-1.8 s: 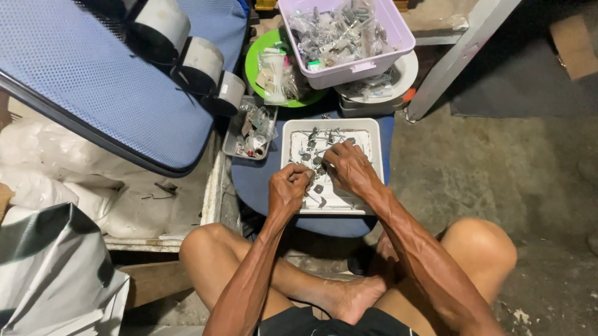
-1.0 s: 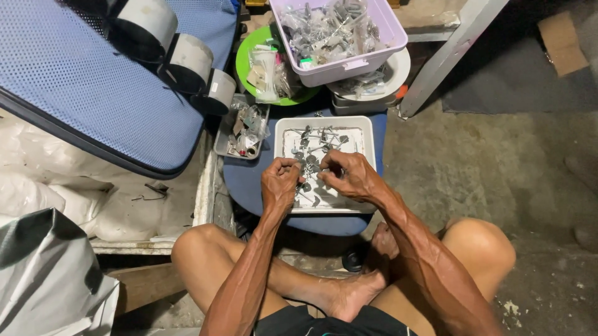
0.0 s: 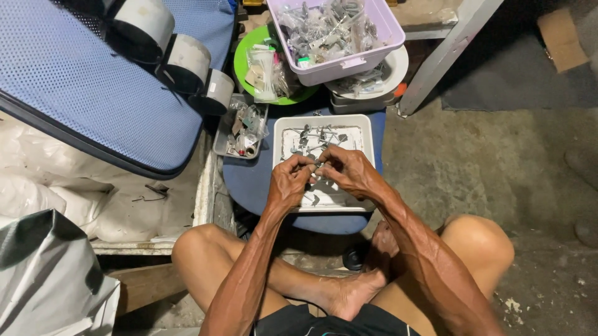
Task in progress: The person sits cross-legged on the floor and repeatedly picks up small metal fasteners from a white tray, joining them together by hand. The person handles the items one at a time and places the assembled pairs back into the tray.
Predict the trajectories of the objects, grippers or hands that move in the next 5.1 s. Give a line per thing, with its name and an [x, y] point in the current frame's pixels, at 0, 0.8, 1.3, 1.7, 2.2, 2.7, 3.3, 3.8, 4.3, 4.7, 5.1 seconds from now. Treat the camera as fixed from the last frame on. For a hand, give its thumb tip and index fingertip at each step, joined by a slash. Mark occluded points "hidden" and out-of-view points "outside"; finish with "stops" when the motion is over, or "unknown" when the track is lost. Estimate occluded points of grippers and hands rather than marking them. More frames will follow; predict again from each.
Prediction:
metal roofing nail with cap: hidden hidden [322, 159] [337, 147] [330, 158] [338, 157] hidden hidden hidden hidden hidden
metal roofing nail with cap: hidden hidden hidden hidden hidden hidden [334, 152] [328, 161] [327, 164] [350, 146] [342, 159]
left hand: [312, 166]/[315, 163] [308, 172]/[307, 170] [317, 160]/[319, 158] [319, 171]/[315, 168] [322, 170]/[319, 170] [303, 161]/[303, 159] [303, 163]/[305, 160] [314, 168]/[318, 165] [319, 167]/[322, 163] [303, 164]/[307, 159] [304, 163]/[308, 160]
right hand: [319, 172]/[319, 163] [326, 165]/[321, 159] [325, 162]/[317, 154] [338, 154]/[334, 140] [336, 164]/[331, 161] [353, 172]/[340, 156] [335, 161]/[337, 159] [329, 170]/[333, 169] [332, 170]/[329, 162] [356, 145]/[349, 135] [343, 163]/[344, 163]

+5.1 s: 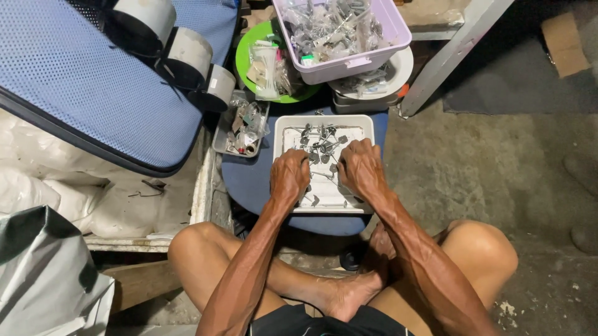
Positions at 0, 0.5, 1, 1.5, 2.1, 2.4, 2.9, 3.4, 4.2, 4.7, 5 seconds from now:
metal roofing nail with cap: hidden [339, 162] [329, 150] [322, 155] [356, 149] [355, 159] hidden hidden hidden hidden hidden
metal roofing nail with cap: hidden hidden hidden hidden hidden hidden [345, 154] [350, 155] [332, 174] [336, 165] [349, 153]
left hand: [304, 163]/[307, 160] [312, 158]/[312, 157] [314, 161]/[317, 160] [320, 160]/[323, 157] [312, 165]/[316, 162] [316, 175]/[318, 169] [323, 166]/[325, 157] [338, 171]/[332, 171] [320, 168]/[324, 166] [314, 182]/[320, 182] [321, 174]/[322, 172]
right hand: [343, 165]/[344, 164] [343, 168]/[345, 166] [334, 156]/[328, 141] [329, 161]/[318, 149] [365, 144]/[355, 131] [363, 167]/[357, 161] [351, 159]/[345, 156] [355, 159]/[350, 158] [341, 181]/[334, 171] [342, 170]/[338, 156] [358, 158]/[353, 150]

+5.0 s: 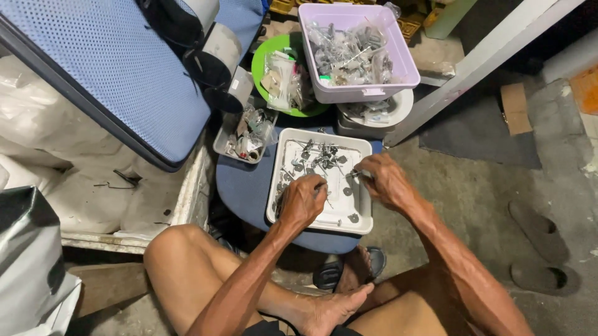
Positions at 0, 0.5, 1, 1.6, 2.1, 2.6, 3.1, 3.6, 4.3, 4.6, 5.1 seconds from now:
metal roofing nail with cap: hidden [379, 160] [374, 161] [351, 171] [355, 167] [359, 165] hidden hidden hidden hidden hidden
metal roofing nail with cap: hidden hidden hidden hidden hidden [335, 192] [336, 202] [356, 181] [356, 169] stops
left hand: [325, 189]/[326, 188] [350, 179]/[351, 175] [360, 167]/[362, 167] [345, 169]/[344, 166] [350, 174]/[358, 170] [343, 196]/[341, 196] [344, 209]/[341, 209] [350, 180]/[348, 174] [339, 170]/[341, 168] [339, 169]/[340, 167] [352, 174]/[354, 169]
right hand: [364, 180]/[359, 171] [375, 165]/[378, 164] [379, 163]/[377, 160] [360, 175]/[361, 175] [357, 167]/[359, 160] [349, 163]/[357, 167] [359, 177]/[356, 172] [363, 179]/[361, 171] [369, 173]/[363, 166] [363, 177]/[355, 171] [361, 177]/[356, 164]

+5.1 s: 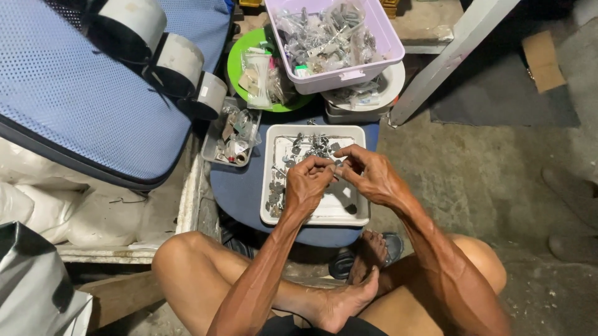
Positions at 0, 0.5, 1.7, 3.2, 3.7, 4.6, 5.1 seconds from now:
left hand: [331, 169]/[334, 163] [294, 180]/[298, 175] [308, 185]/[309, 181] [316, 180]/[321, 174] [291, 161]/[295, 158] [318, 181]/[313, 175] [303, 159]/[312, 156]
right hand: [341, 171]/[335, 158] [335, 177]/[326, 171] [330, 170]/[329, 162] [326, 184]/[323, 166] [333, 168]/[330, 151] [335, 181]/[324, 161] [342, 184]/[339, 180]

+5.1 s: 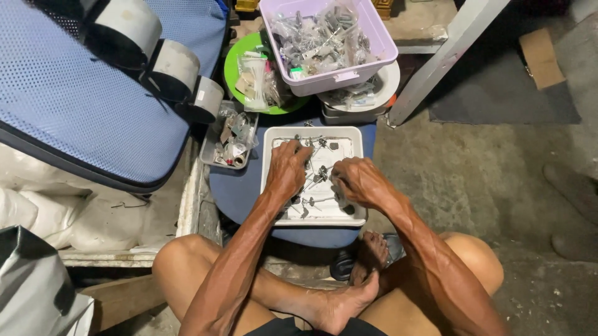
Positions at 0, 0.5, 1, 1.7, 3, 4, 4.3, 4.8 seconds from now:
metal roofing nail with cap: hidden [328, 175] [324, 164] [346, 144] [319, 162] hidden hidden hidden
metal roofing nail with cap: hidden hidden hidden hidden hidden hidden [295, 146] [317, 150]
left hand: [301, 160]/[310, 157] [304, 176]/[308, 167] [321, 151]/[320, 151] [314, 183]/[320, 174] [309, 166]/[310, 164] [290, 159]/[290, 157] [294, 155]/[289, 157] [312, 155]/[313, 152]
right hand: [340, 184]/[337, 180] [335, 184]/[332, 176] [325, 166]/[323, 151] [347, 149]/[349, 137] [330, 168]/[324, 163] [338, 162]/[333, 149] [348, 152]/[344, 143] [332, 154]/[324, 148]

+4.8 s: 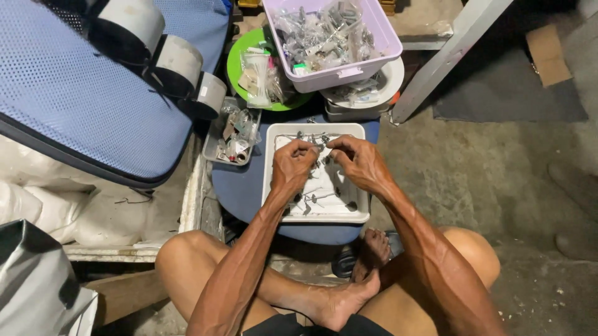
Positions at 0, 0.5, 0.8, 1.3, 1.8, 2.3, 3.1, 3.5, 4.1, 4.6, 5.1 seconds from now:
metal roofing nail with cap: [320, 147] [292, 154] hidden hidden hidden hidden hidden hidden hidden hidden hidden
metal roofing nail with cap: hidden hidden hidden [339, 150] [320, 156] [316, 160] [317, 153] [315, 151] hidden hidden hidden
left hand: [315, 151]/[316, 149] [289, 158]/[290, 156] [295, 160]/[293, 157] [303, 163]/[301, 153] [311, 163]/[311, 162] [313, 168]/[313, 164] [315, 152]/[315, 149] [284, 155]/[287, 151] [283, 176]/[291, 170] [295, 172]/[292, 172] [292, 180]/[297, 178]
right hand: [335, 151]/[327, 145] [333, 149]/[331, 145] [338, 158]/[340, 153] [351, 153]/[346, 153] [332, 157]/[321, 119] [318, 153]/[316, 144] [324, 150]/[315, 141] [324, 163]/[317, 158] [332, 159]/[330, 150] [319, 164]/[313, 155] [324, 152]/[322, 144]

